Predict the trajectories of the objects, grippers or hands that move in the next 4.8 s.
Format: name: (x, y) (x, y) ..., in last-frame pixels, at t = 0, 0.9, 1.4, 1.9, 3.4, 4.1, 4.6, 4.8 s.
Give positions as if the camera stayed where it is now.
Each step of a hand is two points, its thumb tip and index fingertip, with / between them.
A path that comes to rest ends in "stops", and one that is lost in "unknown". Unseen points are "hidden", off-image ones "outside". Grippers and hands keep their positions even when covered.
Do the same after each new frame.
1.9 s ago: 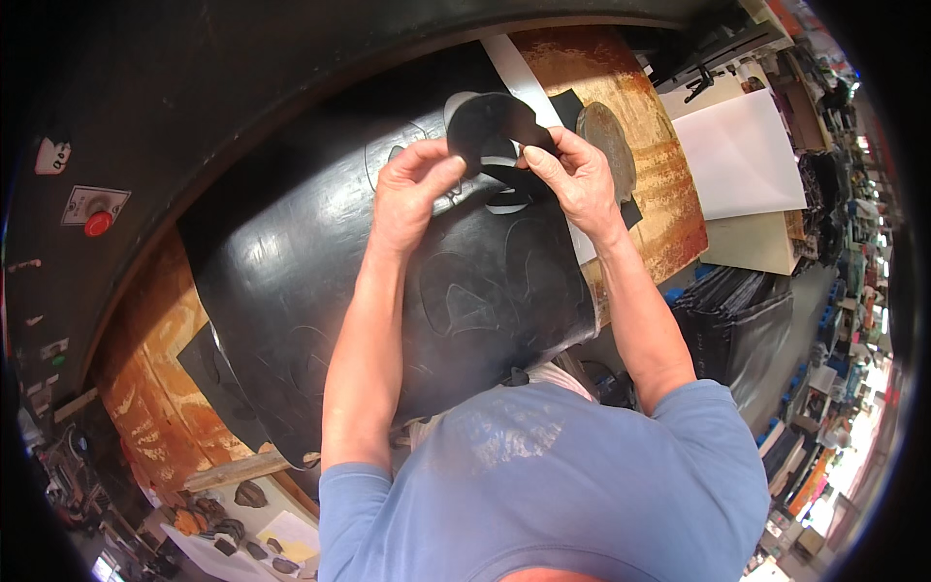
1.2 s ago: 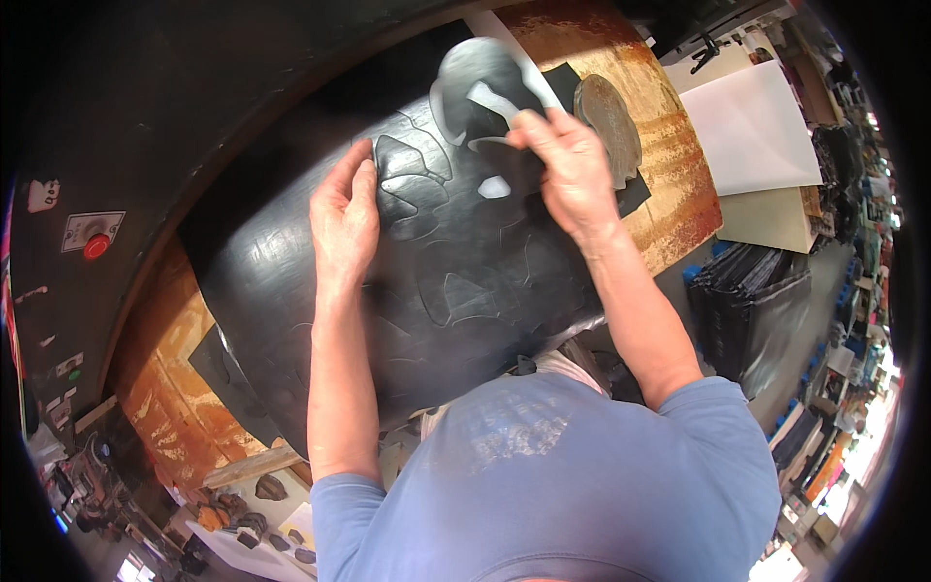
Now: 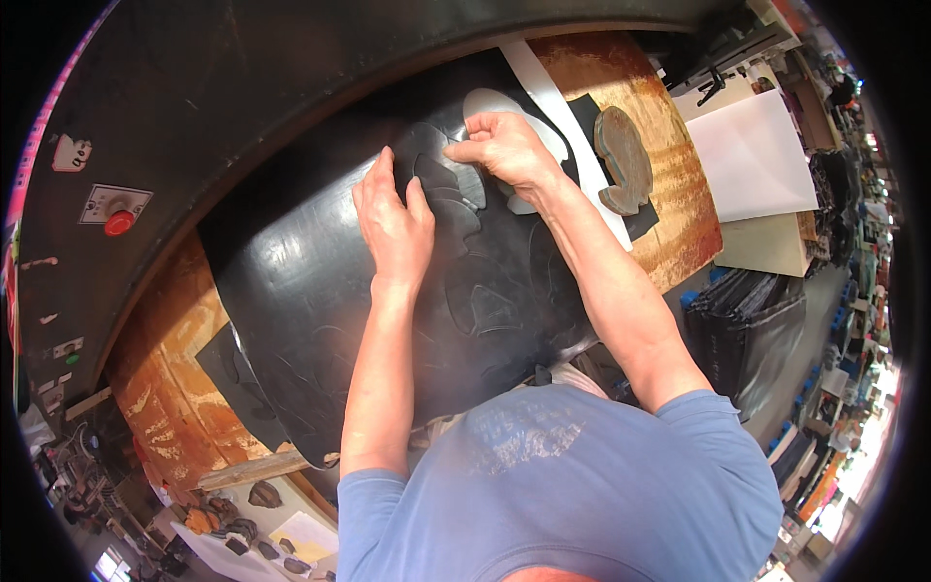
stack of black cut-out rubber pieces: (444, 163) (401, 157) (388, 195) (411, 180) (602, 225) (590, 264) (459, 369) (310, 439)
left hand: (413, 181)/(386, 148) (375, 149)/(363, 129) (344, 180)/(335, 162) (374, 180)/(358, 157) (507, 288)/(495, 245) (560, 275)/(546, 232) (276, 377)/(257, 372) (271, 378)/(256, 369)
right hand: (443, 155)/(454, 139) (417, 151)/(427, 142) (421, 126)/(426, 124) (417, 188)/(412, 157) (626, 216)/(604, 228) (604, 254)/(598, 236) (476, 351)/(441, 331) (317, 423)/(308, 411)

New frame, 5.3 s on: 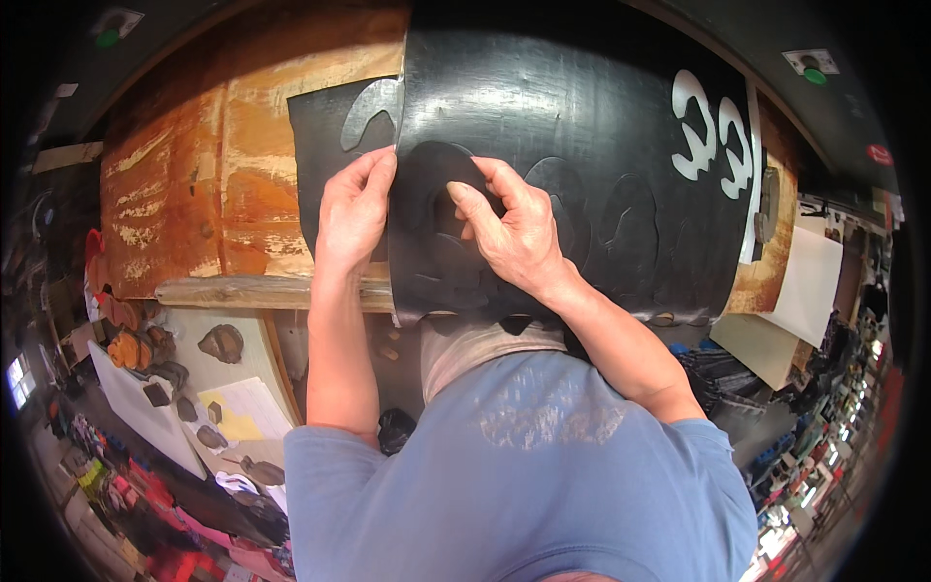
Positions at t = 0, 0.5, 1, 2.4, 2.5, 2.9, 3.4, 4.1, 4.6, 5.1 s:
stack of black cut-out rubber pieces: (439, 204) (451, 207) (474, 239) (552, 211) (552, 214) (548, 233) (560, 221) (631, 253) (627, 246) (714, 231)
left hand: (396, 157)/(403, 151) (415, 154)/(432, 143) (412, 146)/(430, 161) (495, 232)/(478, 180) (504, 210)/(485, 160) (457, 180)/(459, 160) (537, 212)/(531, 173) (493, 175)/(512, 173) (529, 258)/(549, 239) (555, 254)/(564, 220)
right hand: (454, 190)/(457, 173) (470, 191)/(485, 154) (485, 255)/(499, 232) (568, 216)/(575, 220) (564, 220)/(574, 219) (564, 235)/(578, 219) (567, 229)/(595, 186) (624, 269)/(632, 249) (615, 269)/(624, 250) (724, 233)/(717, 219)

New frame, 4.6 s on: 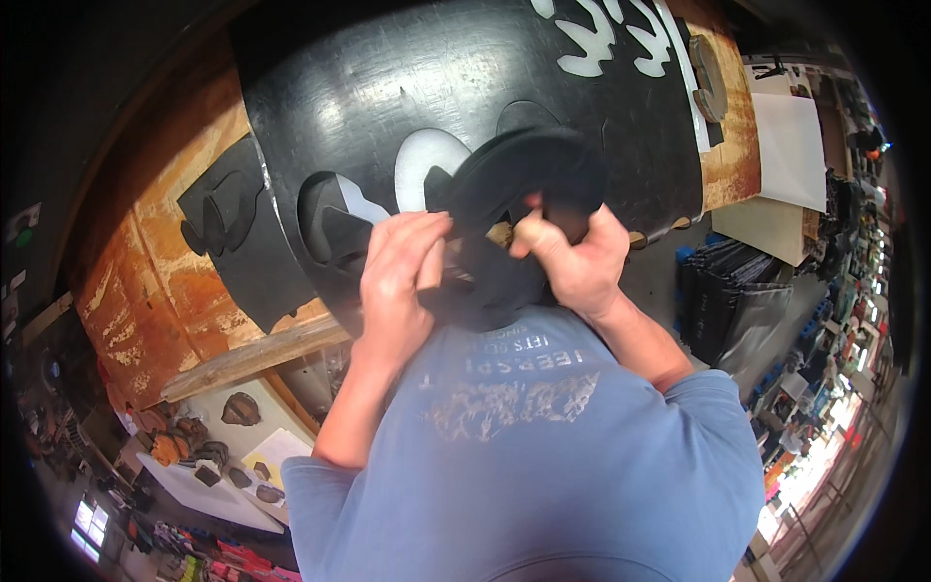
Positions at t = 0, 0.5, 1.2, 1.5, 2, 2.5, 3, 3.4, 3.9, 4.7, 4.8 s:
stack of black cut-out rubber pieces: (521, 196) (640, 132) (537, 168) (532, 166) (536, 184) (639, 171) (613, 161) (574, 149) (401, 100) (624, 154) (607, 151)
large black rubber sheet: (451, 124) (452, 114) (452, 114) (452, 114) (452, 114) (447, 113) (439, 106) stops
left hand: (427, 249)/(436, 224) (443, 238)/(442, 198) (480, 181)/(500, 161) (510, 160)/(495, 149) (497, 166)/(503, 137) (473, 155)/(480, 146) (550, 247)/(513, 151) (567, 217)/(561, 200) (469, 180)/(463, 155) (543, 169)/(532, 161) (541, 163)/(533, 158)
right hand: (515, 227)/(520, 202) (651, 131)/(640, 117) (552, 157)/(553, 159) (540, 164)/(560, 124) (550, 206)/(566, 173) (661, 172)/(651, 161) (640, 164)/(635, 155) (596, 142)/(586, 135) (617, 134)/(558, 131) (654, 140)/(637, 145) (629, 137)/(620, 139)

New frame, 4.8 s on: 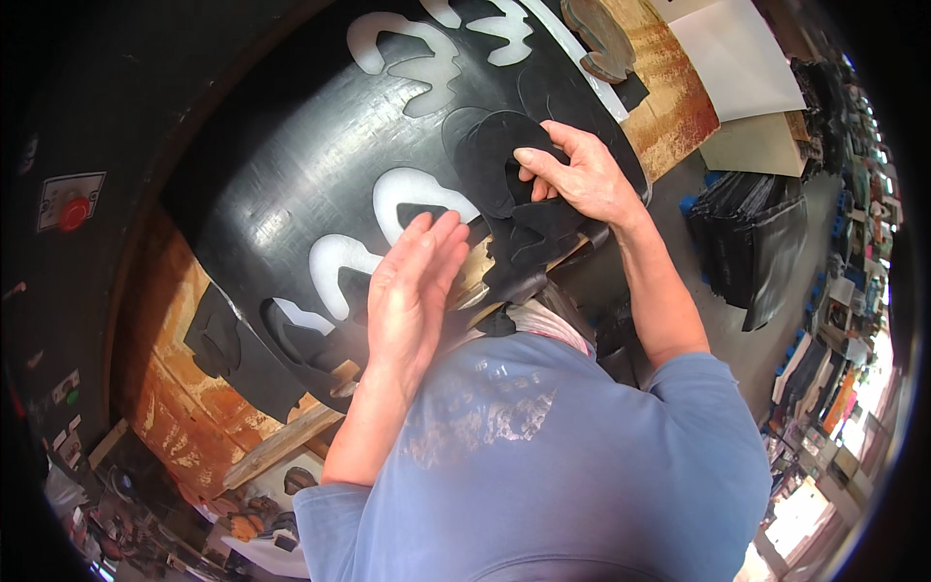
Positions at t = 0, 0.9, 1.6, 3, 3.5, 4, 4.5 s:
stack of black cut-out rubber pieces: (506, 175) (493, 157) (506, 190) (562, 114) (570, 118) (644, 105) (670, 120)
large black rubber sheet: (374, 172) (374, 172) (374, 172) (374, 172) (374, 172) (377, 164) (343, 177)
left hand: (420, 235)/(432, 219) (435, 176)/(429, 162) (447, 159)/(444, 153) (505, 104)/(500, 103) (520, 92)/(525, 91) (505, 90)/(522, 90) (492, 120)/(487, 103)
right hand: (517, 153)/(521, 153) (508, 142)/(517, 115) (514, 188)/(529, 150) (570, 86)/(576, 68) (573, 97)/(578, 62) (675, 104)/(675, 103) (712, 116)/(680, 96)

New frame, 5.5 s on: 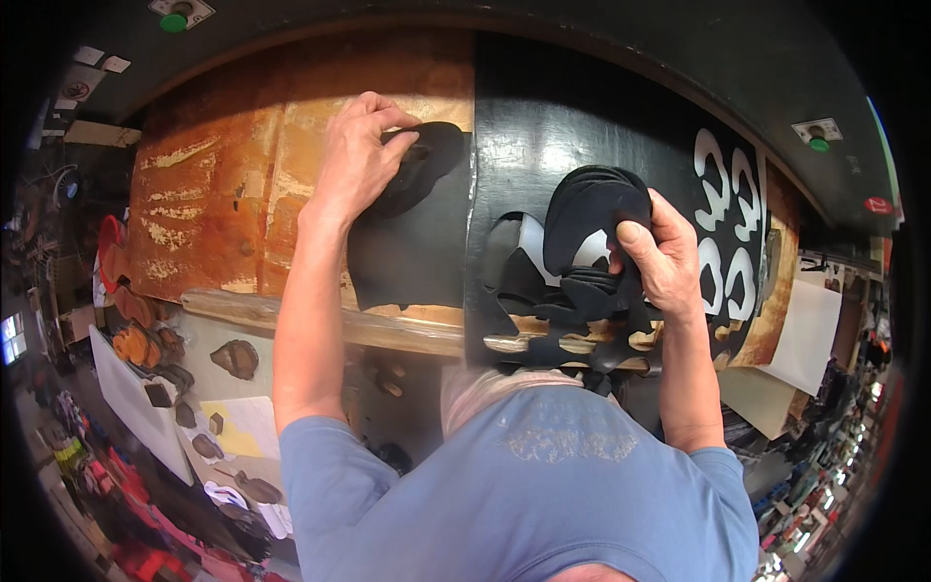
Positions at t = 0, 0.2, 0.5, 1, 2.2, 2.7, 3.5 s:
stack of black cut-out rubber pieces: (594, 233) (593, 231) (503, 220) (453, 226) (352, 199) (330, 265) (314, 216)
single black horseshoe-shaped piece: (419, 160) (404, 135) (409, 131) hidden hidden hidden hidden
left hand: (410, 138)/(410, 123) (384, 118)/(383, 113) (361, 149)/(381, 136) (351, 209)/(381, 180) (371, 236)/(398, 207) (306, 223)/(345, 241) (291, 211)/(303, 185)
right hand: (614, 225)/(603, 211) (620, 224)/(603, 204) (535, 223)/(516, 188) (483, 240)/(477, 208) (397, 264)/(380, 215) (275, 209)/(282, 201) (307, 190)/(314, 157)

